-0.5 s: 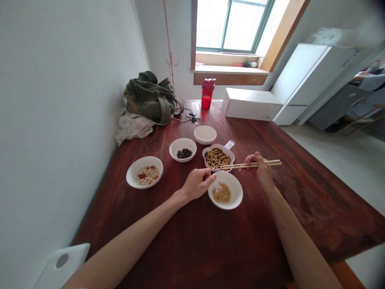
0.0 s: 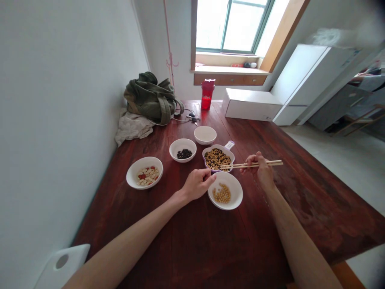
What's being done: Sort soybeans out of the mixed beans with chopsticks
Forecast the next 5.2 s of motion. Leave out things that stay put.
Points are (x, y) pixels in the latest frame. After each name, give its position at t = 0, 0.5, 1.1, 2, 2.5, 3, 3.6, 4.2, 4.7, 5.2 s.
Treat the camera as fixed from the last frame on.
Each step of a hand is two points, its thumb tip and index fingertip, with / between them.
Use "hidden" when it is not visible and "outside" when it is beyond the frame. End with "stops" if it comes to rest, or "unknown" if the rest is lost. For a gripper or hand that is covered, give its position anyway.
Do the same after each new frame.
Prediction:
right hand: (257, 152)/(249, 165) (264, 152)/(258, 169) (255, 153)/(246, 165) (253, 153)/(245, 165) (253, 153)/(245, 165) (253, 154)/(244, 165) (252, 154)/(244, 165) (266, 152)/(258, 167) (262, 152)/(253, 166) (251, 155)/(242, 166)

